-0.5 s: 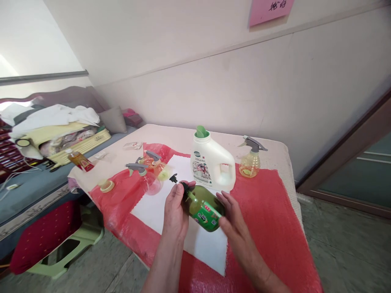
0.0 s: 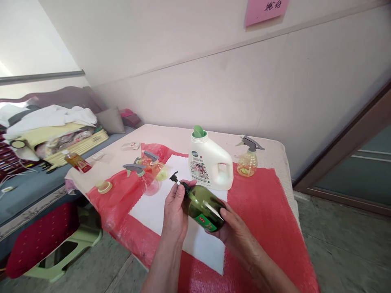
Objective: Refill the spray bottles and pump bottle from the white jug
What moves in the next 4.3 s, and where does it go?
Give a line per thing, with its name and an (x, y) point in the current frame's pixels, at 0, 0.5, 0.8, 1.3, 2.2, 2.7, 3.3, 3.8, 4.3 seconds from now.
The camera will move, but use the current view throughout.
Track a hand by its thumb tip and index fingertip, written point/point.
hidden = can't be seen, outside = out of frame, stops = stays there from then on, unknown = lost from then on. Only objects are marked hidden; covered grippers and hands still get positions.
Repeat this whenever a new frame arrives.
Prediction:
black pump head: (177, 180) (177, 180) (179, 180) (174, 180) (168, 182) (174, 182) stops
left hand: (182, 185)/(187, 184) (182, 185)/(186, 184) (184, 185)/(188, 184) (179, 184)/(182, 182) (171, 182)/(175, 181) (179, 184)/(183, 182) stops
right hand: (220, 205)/(211, 198) (229, 197)/(209, 195) (222, 198)/(205, 202) (221, 221)/(216, 197) (222, 215)/(219, 196) (222, 209)/(220, 194) (215, 221)/(219, 190) (228, 201)/(214, 199) (220, 207)/(212, 201)

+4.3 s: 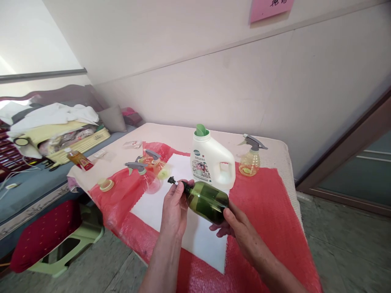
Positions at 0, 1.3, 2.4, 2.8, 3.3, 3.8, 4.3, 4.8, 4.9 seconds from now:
right hand: (221, 206)/(213, 200) (219, 211)/(223, 188) (226, 198)/(211, 203) (229, 197)/(213, 202) (231, 196)/(212, 208) (217, 216)/(218, 193) (230, 196)/(212, 196) (223, 207)/(215, 198) (229, 199)/(212, 209)

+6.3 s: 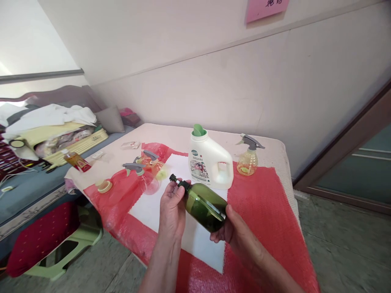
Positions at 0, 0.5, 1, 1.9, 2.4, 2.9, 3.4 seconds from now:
green pump bottle: (206, 207) (203, 204) (203, 208) (199, 213) (206, 221) (207, 212) (209, 205)
black pump head: (177, 180) (175, 180) (176, 180) (179, 182) (193, 190) stops
left hand: (183, 186)/(179, 181) (183, 185)/(179, 182) (183, 185)/(180, 180) (190, 189)/(188, 185) (208, 201)/(205, 193) (209, 195)/(203, 188) (211, 196)/(204, 185)
right hand: (225, 203)/(207, 211) (205, 225)/(216, 194) (210, 218)/(209, 203) (204, 238)/(207, 200) (211, 246)/(210, 192) (210, 231)/(214, 194) (212, 224)/(217, 191)

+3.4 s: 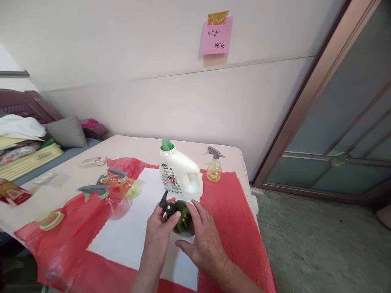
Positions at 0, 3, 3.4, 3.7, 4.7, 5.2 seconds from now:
green pump bottle: (183, 218) (232, 176) stops
black pump head: (165, 203) (236, 161) stops
pink translucent spray bottle: (117, 207) (174, 213) (209, 223) (210, 225) (185, 220) (180, 226)
grey trigger spray head with tube: (95, 190) (168, 196) (212, 195) (213, 195) (156, 185) (150, 198)
left hand: (179, 210)/(174, 199) (145, 210)/(150, 206) (216, 233)/(199, 203) (217, 235)/(202, 207) (177, 208)/(178, 197) (152, 201)/(159, 194)
right hand: (184, 239)/(187, 204) (166, 209)/(172, 201) (208, 206)/(210, 202) (209, 207)/(208, 203) (201, 214)/(188, 208) (190, 229)/(187, 211)

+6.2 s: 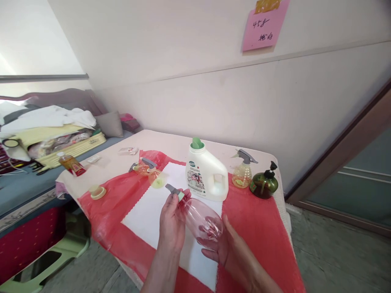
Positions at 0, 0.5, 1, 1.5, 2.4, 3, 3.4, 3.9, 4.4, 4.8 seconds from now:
pink translucent spray bottle: (202, 221) (203, 222) (202, 222) (201, 221) (206, 219) (214, 213) (211, 214) (197, 212) (192, 212) (187, 212)
grey trigger spray head with tube: (175, 191) (175, 191) (174, 191) (175, 191) (144, 191) (156, 193) (159, 197) stops
left hand: (177, 193)/(181, 190) (176, 193)/(180, 190) (176, 193)/(180, 190) (176, 193)/(180, 190) (142, 192)/(147, 188) (160, 199)/(157, 202) (168, 201)/(166, 198) (193, 206)/(189, 193) unknown
right hand: (223, 213)/(207, 217) (224, 212)/(209, 216) (224, 212)/(211, 214) (218, 225)/(215, 212) (223, 218)/(219, 210) (230, 216)/(220, 208) (230, 217)/(219, 210) (217, 220)/(211, 212) (221, 216)/(216, 215) (229, 211)/(224, 210)

